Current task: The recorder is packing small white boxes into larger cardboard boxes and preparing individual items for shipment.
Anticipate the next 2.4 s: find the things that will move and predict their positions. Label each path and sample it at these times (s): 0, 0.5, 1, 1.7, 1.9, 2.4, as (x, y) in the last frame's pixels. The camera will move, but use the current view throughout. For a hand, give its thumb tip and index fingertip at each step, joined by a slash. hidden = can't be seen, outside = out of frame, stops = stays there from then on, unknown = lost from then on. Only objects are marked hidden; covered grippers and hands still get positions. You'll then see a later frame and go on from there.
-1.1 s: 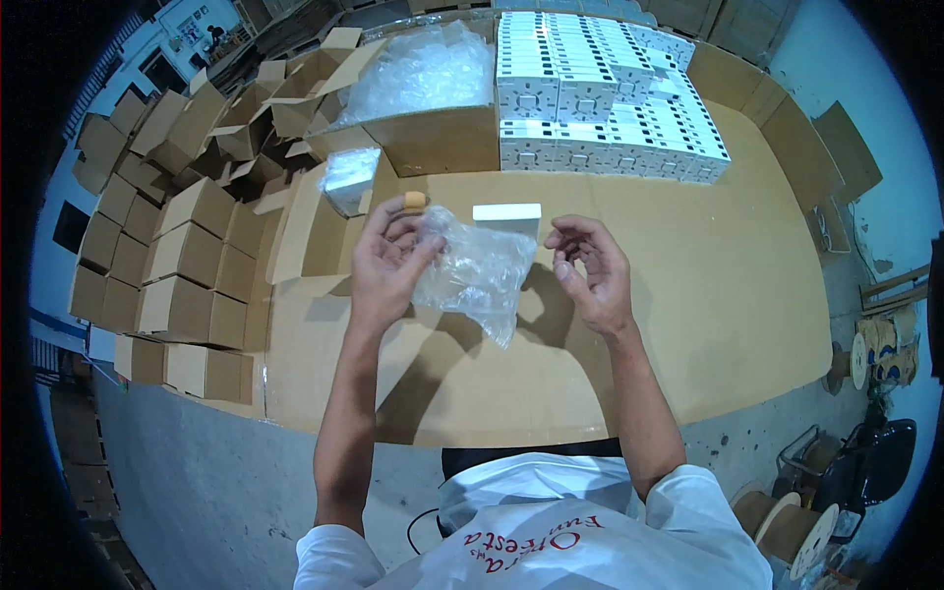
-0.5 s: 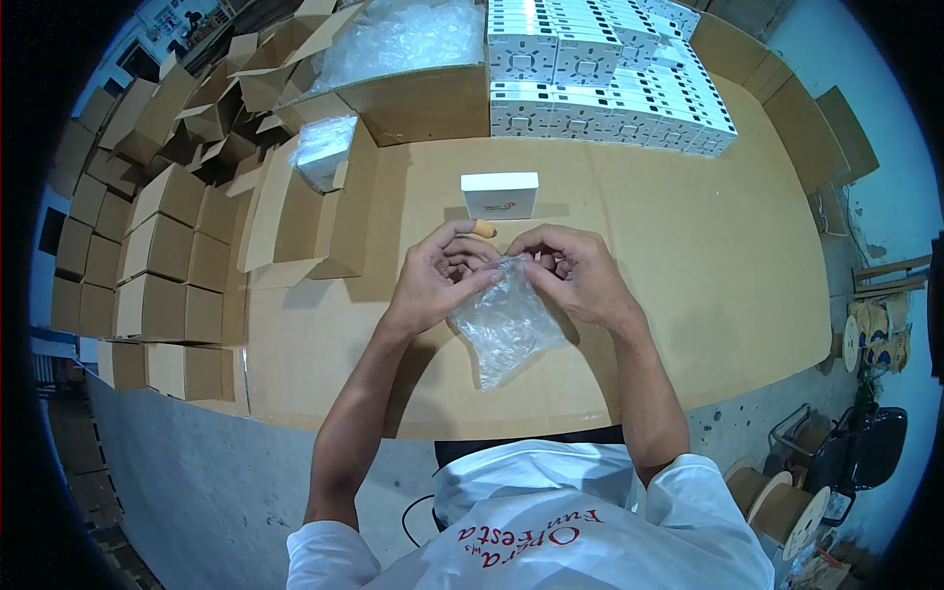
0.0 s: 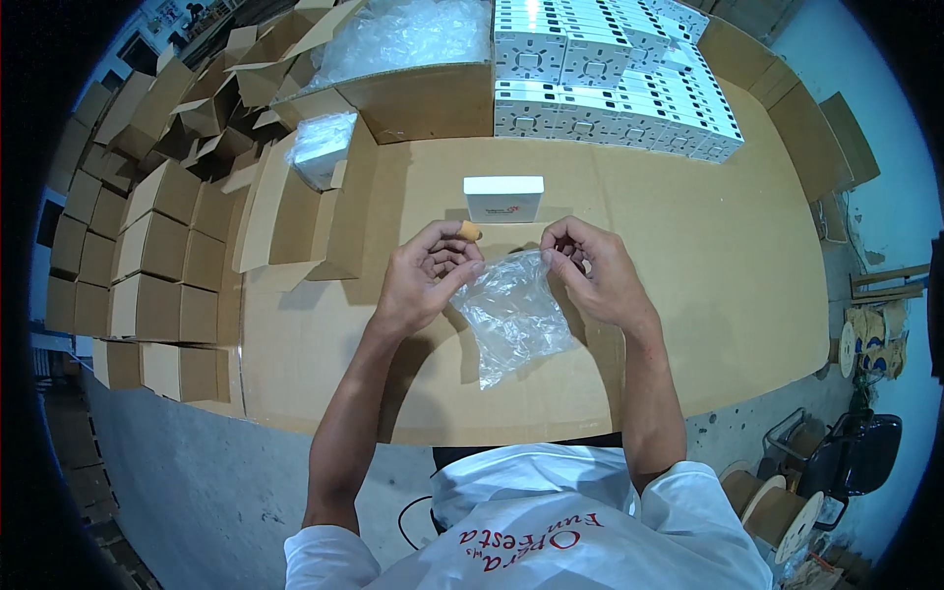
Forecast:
clear plastic zip bag: (512, 316) (531, 321) (521, 330) (485, 346) (489, 341) (497, 346)
left hand: (480, 273)/(471, 235) (490, 305)/(491, 264) (479, 306)/(478, 274) (451, 272)/(457, 259) (460, 272)/(466, 256) (466, 275)/(469, 262)
right hand: (550, 256)/(550, 255) (555, 271)/(553, 266) (523, 274)/(518, 270) (518, 273)/(516, 287) (523, 276)/(525, 290) (512, 287)/(520, 302)

